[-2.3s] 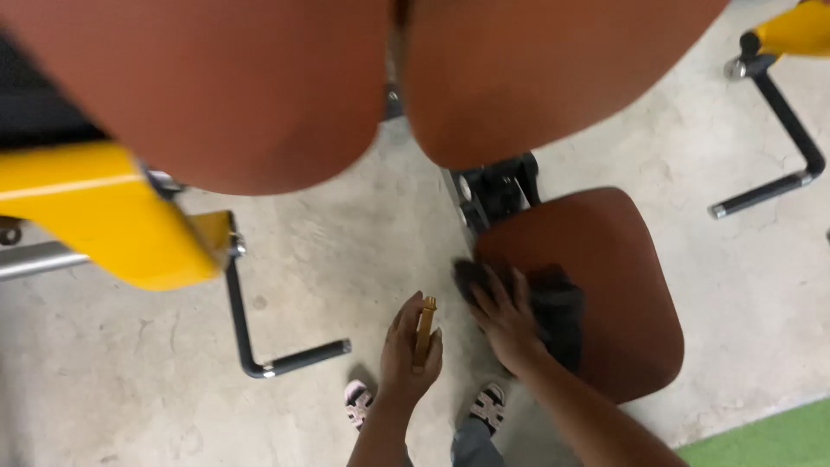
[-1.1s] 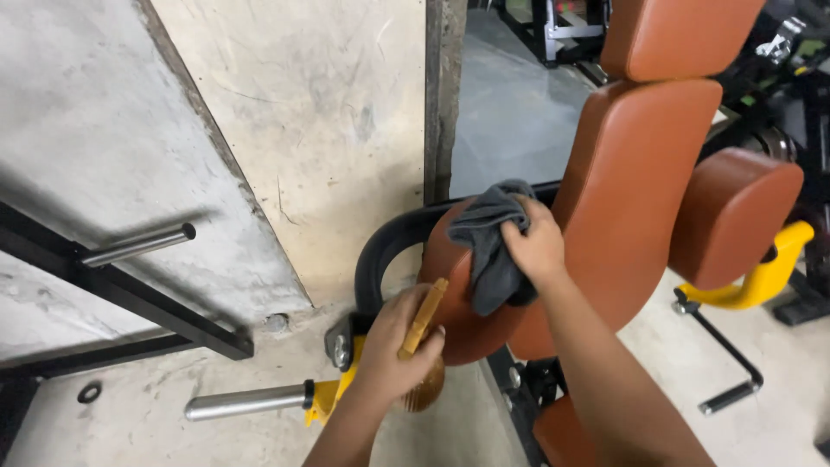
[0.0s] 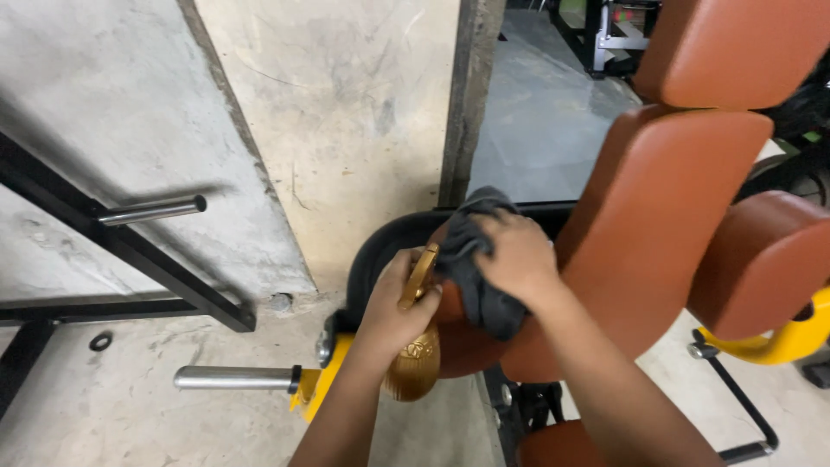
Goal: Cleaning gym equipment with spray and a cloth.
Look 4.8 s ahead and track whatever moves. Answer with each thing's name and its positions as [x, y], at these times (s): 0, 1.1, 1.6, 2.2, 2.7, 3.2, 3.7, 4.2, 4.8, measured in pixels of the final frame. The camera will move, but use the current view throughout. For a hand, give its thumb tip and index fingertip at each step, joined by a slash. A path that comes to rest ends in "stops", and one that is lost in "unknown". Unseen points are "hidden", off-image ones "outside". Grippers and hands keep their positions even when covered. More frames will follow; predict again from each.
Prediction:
gold spray bottle: [415, 337] [339, 323] [312, 339] [327, 353] [416, 314] [433, 314] [444, 314] [443, 319] [364, 356]
dark grey cloth: [480, 262] [466, 263] [432, 301] [506, 264] [467, 273] [499, 248] [515, 317] [526, 273] [471, 315]
left hand: [436, 286]/[426, 254] [368, 281]/[369, 256] [339, 293]/[338, 263] [356, 307]/[355, 277] [432, 281]/[422, 232] [443, 287]/[430, 241] [454, 285]/[441, 243] [452, 288]/[438, 248] [368, 328]/[346, 294]
right hand: [480, 246]/[476, 208] [481, 266]/[475, 231] [400, 272]/[414, 257] [530, 235]/[529, 224] [475, 296]/[459, 246] [502, 203]/[492, 197] [554, 295]/[549, 282] [506, 236]/[497, 206] [406, 331]/[399, 298]

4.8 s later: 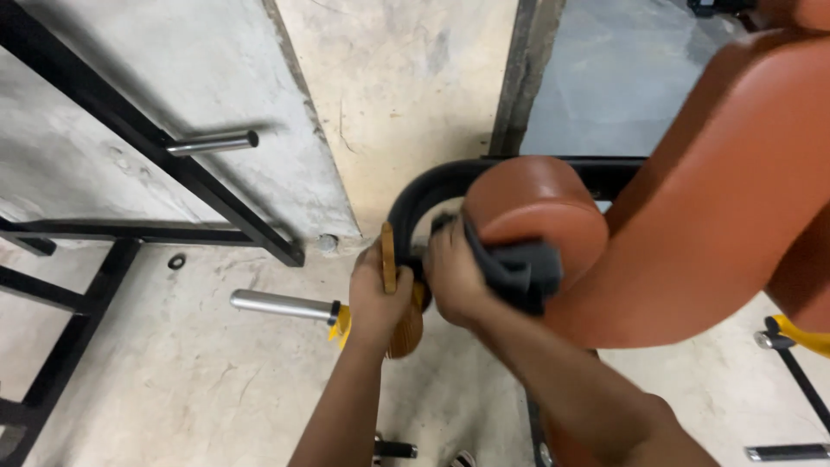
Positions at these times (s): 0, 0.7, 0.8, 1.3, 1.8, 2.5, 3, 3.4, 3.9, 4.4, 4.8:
gold spray bottle: [398, 296] [373, 307] [368, 304] [360, 303] [366, 302] [417, 301] [414, 313] [414, 307] [416, 303] [397, 300] [327, 288]
dark grey cloth: [512, 269] [494, 241] [496, 255] [441, 269] [491, 254] [539, 259] [484, 318] [569, 262] [479, 337] [463, 335] [550, 290]
left hand: [404, 269]/[384, 233] [390, 297]/[392, 249] [388, 296]/[390, 247] [386, 295]/[388, 251] [392, 285]/[399, 245] [436, 293]/[448, 236] [438, 307]/[446, 239] [435, 299]/[456, 243] [439, 294]/[455, 250] [415, 290]/[439, 249] [342, 284]/[359, 238]
right hand: [442, 278]/[438, 244] [449, 204]/[461, 187] [441, 225]/[459, 204] [431, 293]/[427, 267] [513, 254]/[556, 256] [575, 253]/[618, 246] [489, 312]/[510, 309] [615, 245]/[633, 236] [533, 334]/[530, 320] [517, 336]/[501, 313] [600, 270]/[616, 259]

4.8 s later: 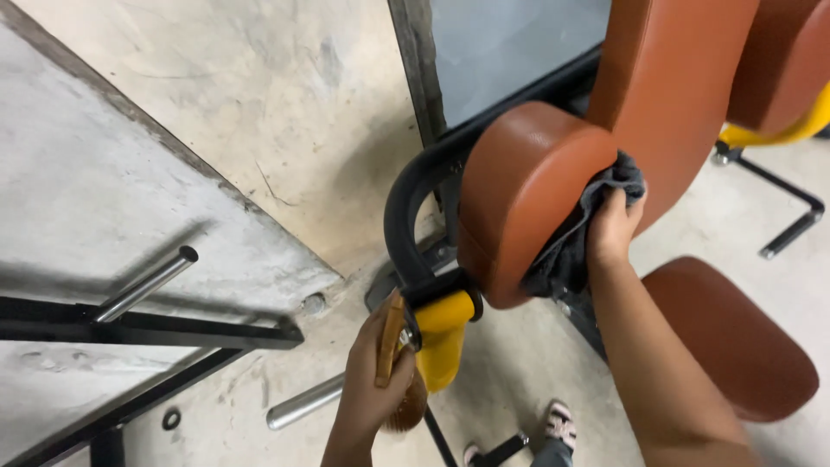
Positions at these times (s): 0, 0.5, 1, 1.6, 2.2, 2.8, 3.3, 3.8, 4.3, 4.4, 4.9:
gold spray bottle: [396, 363] [389, 381] [385, 383] [357, 296] [341, 263] [342, 258] [359, 216] [374, 162] [376, 167] [372, 175] [356, 197]
dark grey cloth: [580, 227] [492, 248] [438, 308] [428, 112] [414, 209] [435, 175] [396, 215] [466, 93] [494, 132] [483, 140] [482, 127]
left hand: [407, 350]/[393, 292] [398, 357]/[383, 311] [393, 360]/[374, 316] [364, 273]/[354, 246] [352, 263]/[322, 238] [352, 258]/[318, 230] [371, 219]/[333, 188] [383, 171]/[356, 134] [384, 174]/[356, 136] [379, 183]/[354, 147] [366, 201]/[340, 171]
right hand: [616, 183]/[621, 165] [476, 286]/[470, 252] [445, 290]/[431, 260] [418, 76]/[394, 52] [390, 235]/[372, 242] [398, 179]/[403, 179] [405, 208]/[369, 216] [454, 76]/[433, 65] [480, 124]/[488, 127] [455, 140]/[469, 136] [470, 115]/[470, 112]

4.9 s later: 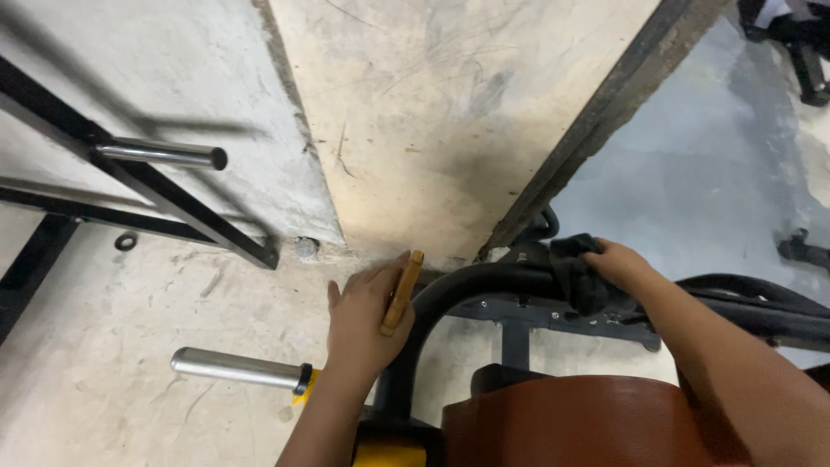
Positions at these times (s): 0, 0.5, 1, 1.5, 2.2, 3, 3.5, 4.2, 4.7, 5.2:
gold spray bottle: [399, 296] [341, 340] [239, 395] [203, 451] outside outside outside outside outside outside
dark grey cloth: [580, 272] [553, 285] [497, 284] [386, 365] [366, 437] [365, 451] [401, 449] [404, 466] [396, 433] [391, 439]
left hand: [406, 307]/[407, 255] [352, 346]/[348, 305] [252, 401]/[247, 351] [214, 460]/[219, 402] outside outside outside outside outside/[231, 443] outside/[250, 451]
right hand: [578, 255]/[580, 246] [566, 289]/[536, 245] [473, 268]/[450, 254] [365, 374]/[358, 365] [378, 425]/[387, 382] outside/[348, 459] outside outside/[438, 461] [375, 459]/[416, 446] [382, 453]/[414, 439]

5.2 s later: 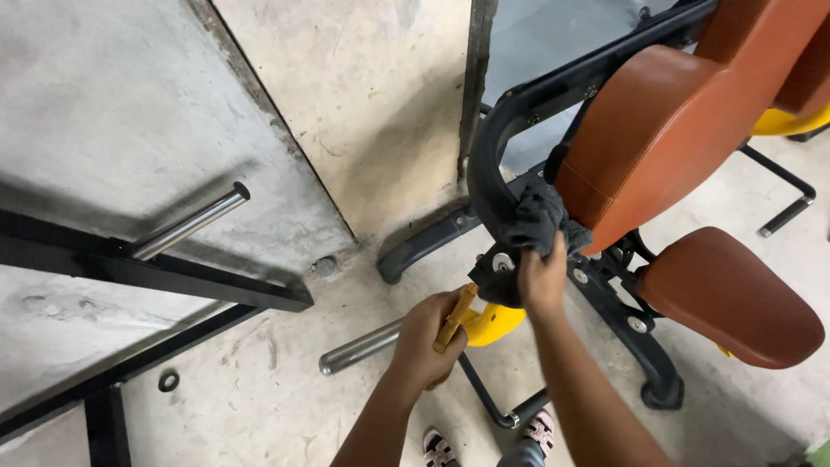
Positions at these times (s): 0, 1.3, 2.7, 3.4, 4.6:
gold spray bottle: [451, 324] [424, 343] [422, 344] [419, 361] [424, 376]
dark grey cloth: [532, 236] [582, 236] [518, 316] [479, 316] [466, 327]
left hand: [461, 329]/[461, 289] [439, 340]/[436, 304] [429, 347]/[430, 313] [428, 366]/[428, 340] [433, 381]/[422, 345]
right hand: [533, 247]/[545, 224] [595, 233]/[584, 218] [555, 270]/[535, 259] [509, 318]/[494, 304] [492, 345]/[472, 340]

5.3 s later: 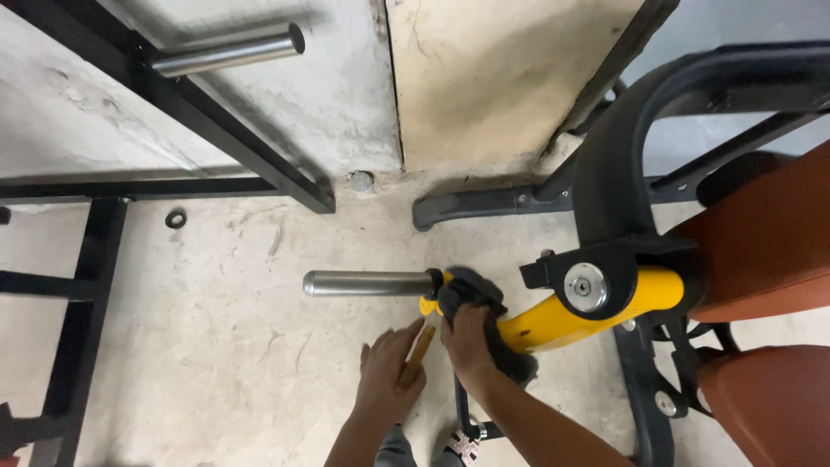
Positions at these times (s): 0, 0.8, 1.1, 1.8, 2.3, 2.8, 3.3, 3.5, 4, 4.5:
gold spray bottle: [416, 357] [468, 339] [435, 344] [364, 295] [348, 304] [334, 309] [292, 312] [274, 326] [291, 320] [297, 311]
dark grey cloth: [482, 318] [559, 399] [523, 389] [486, 295] [456, 282] [397, 261] [359, 272] [332, 270] [363, 271] [335, 266]
left hand: [420, 373]/[419, 317] [469, 352]/[475, 336] [458, 343]/[457, 333] [370, 301]/[368, 259] [352, 305]/[365, 263] [338, 311]/[349, 253] [290, 307]/[268, 257] [273, 318]/[264, 261] [292, 311]/[287, 258] [297, 306]/[302, 252]
right hand: [464, 343]/[448, 315] [583, 439]/[569, 400] [536, 431]/[531, 396] [444, 281]/[471, 270] [428, 258]/[427, 253] [384, 303]/[385, 268] [323, 280]/[329, 274] [313, 302]/[304, 270] [342, 276]/[350, 275] [330, 301]/[315, 279]

